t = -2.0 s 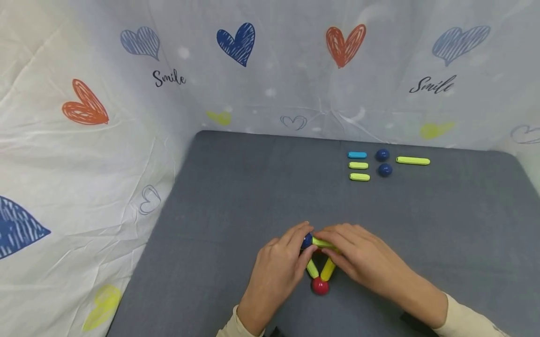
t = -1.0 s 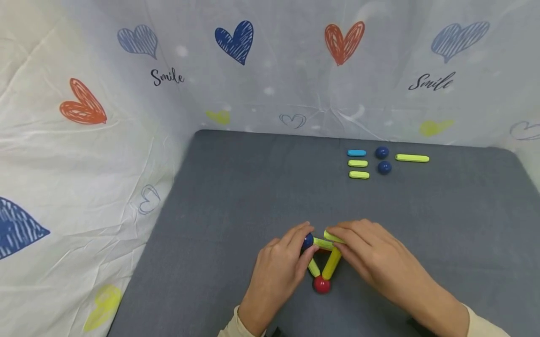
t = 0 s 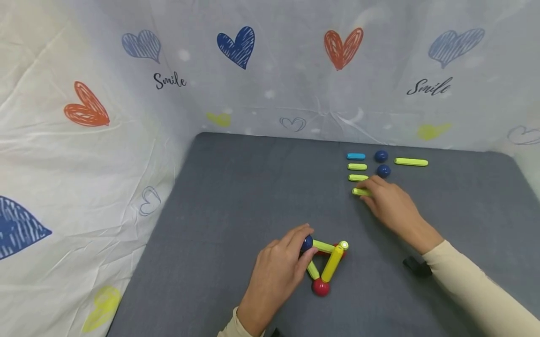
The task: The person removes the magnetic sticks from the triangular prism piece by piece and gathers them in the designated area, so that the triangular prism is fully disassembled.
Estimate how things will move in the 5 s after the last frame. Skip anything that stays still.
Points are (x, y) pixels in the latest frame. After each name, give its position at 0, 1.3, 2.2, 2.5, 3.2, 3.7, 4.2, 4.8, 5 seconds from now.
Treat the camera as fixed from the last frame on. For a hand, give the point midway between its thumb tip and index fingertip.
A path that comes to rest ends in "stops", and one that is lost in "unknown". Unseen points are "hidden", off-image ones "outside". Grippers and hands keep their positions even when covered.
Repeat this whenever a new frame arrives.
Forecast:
short lime magnetic stick: (344, 246) (344, 246) (346, 245) (352, 244) (356, 251) (355, 253) (357, 254) (363, 210) (363, 204)
right hand: (358, 194) (353, 195) (338, 251) (348, 250) (346, 257) (344, 258) (346, 256) (359, 211) (359, 206)

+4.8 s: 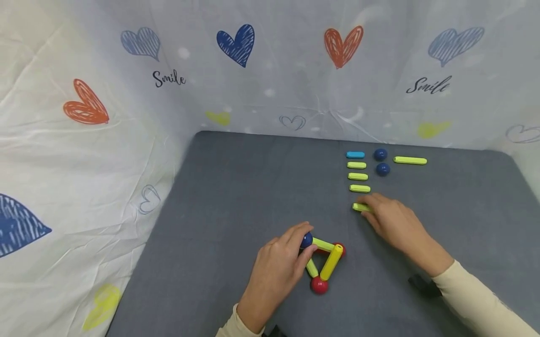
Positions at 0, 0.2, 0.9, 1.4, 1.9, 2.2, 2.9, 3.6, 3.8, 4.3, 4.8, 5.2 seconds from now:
long yellow magnetic stick: (332, 262) (332, 262) (332, 262) (332, 262) (335, 267) (342, 281) (337, 283) (329, 285) (329, 285) (353, 265) (394, 219) (405, 190)
right hand: (358, 209) (359, 204) (357, 200) (343, 220) (332, 269) (335, 287) (329, 291) (323, 292) (323, 291) (345, 268) (384, 222) (398, 194)

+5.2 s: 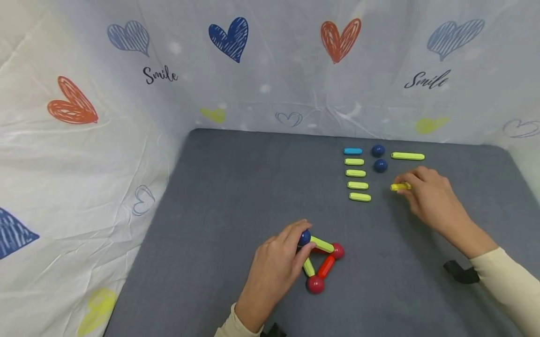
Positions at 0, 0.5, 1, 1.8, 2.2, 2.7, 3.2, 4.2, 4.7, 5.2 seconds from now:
long yellow magnetic stick: (403, 187) (404, 173) (408, 168) (414, 168) stops
dark blue magnetic ball: (304, 238) (303, 237) (304, 238) (301, 238) (302, 238) (301, 242) (303, 240) (365, 208) (377, 203) (385, 197)
left hand: (312, 238) (311, 238) (311, 239) (304, 240) (300, 246) (300, 244) (300, 245) (305, 243) stops
right hand: (396, 191) (397, 174) (402, 168) (353, 195) (301, 237) (297, 246) (298, 244) (361, 214) (372, 209) (378, 200)

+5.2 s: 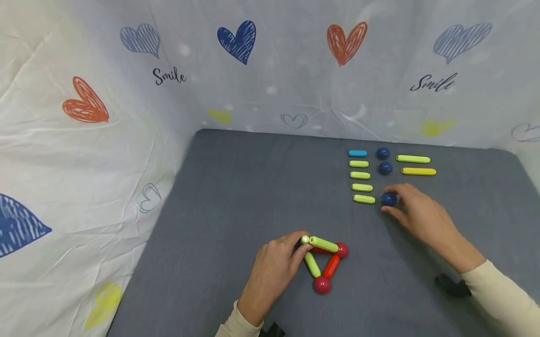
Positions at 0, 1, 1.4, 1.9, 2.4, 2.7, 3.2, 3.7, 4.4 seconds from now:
dark blue magnetic ball: (389, 199) (389, 186) stops
long lime magnetic stick: (324, 244) (324, 244) (324, 244) (325, 243) (350, 243) (355, 251) (347, 265) (391, 228) (418, 190)
right hand: (383, 202) (385, 187) (356, 216) (323, 250) (340, 252) (345, 257) (340, 263) (383, 232) (423, 194)

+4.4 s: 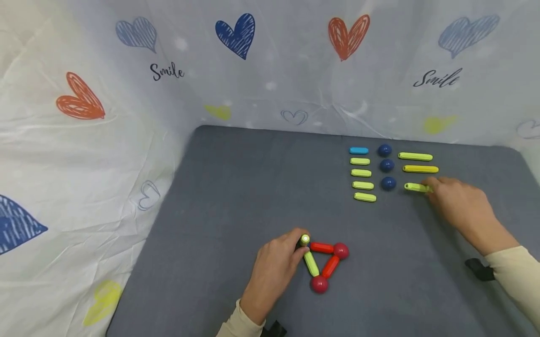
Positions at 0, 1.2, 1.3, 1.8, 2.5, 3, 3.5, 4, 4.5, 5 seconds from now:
short lime magnetic stick: (305, 241) (304, 240) (304, 239) (305, 242) (320, 237) (361, 212) (362, 211) (359, 209) (359, 209) (366, 210)
right hand: (425, 192) (349, 214) (326, 229) (301, 246) (320, 245) (354, 214) (359, 213) (356, 211) (354, 213) (337, 256)

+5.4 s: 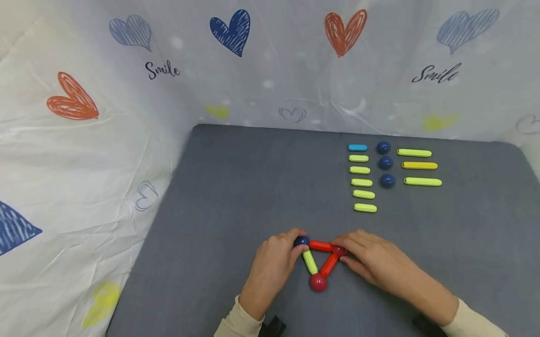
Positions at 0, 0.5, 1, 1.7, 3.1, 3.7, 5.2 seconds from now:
red magnetic ball: (339, 250) (339, 251) (340, 252) (351, 244) (393, 196) stops
left hand: (306, 244) (306, 245) (307, 245) (307, 245) (306, 253) (306, 253) (306, 266)
right hand: (335, 256) (334, 255) (334, 256) (342, 256) (389, 198) (364, 228) (348, 266)

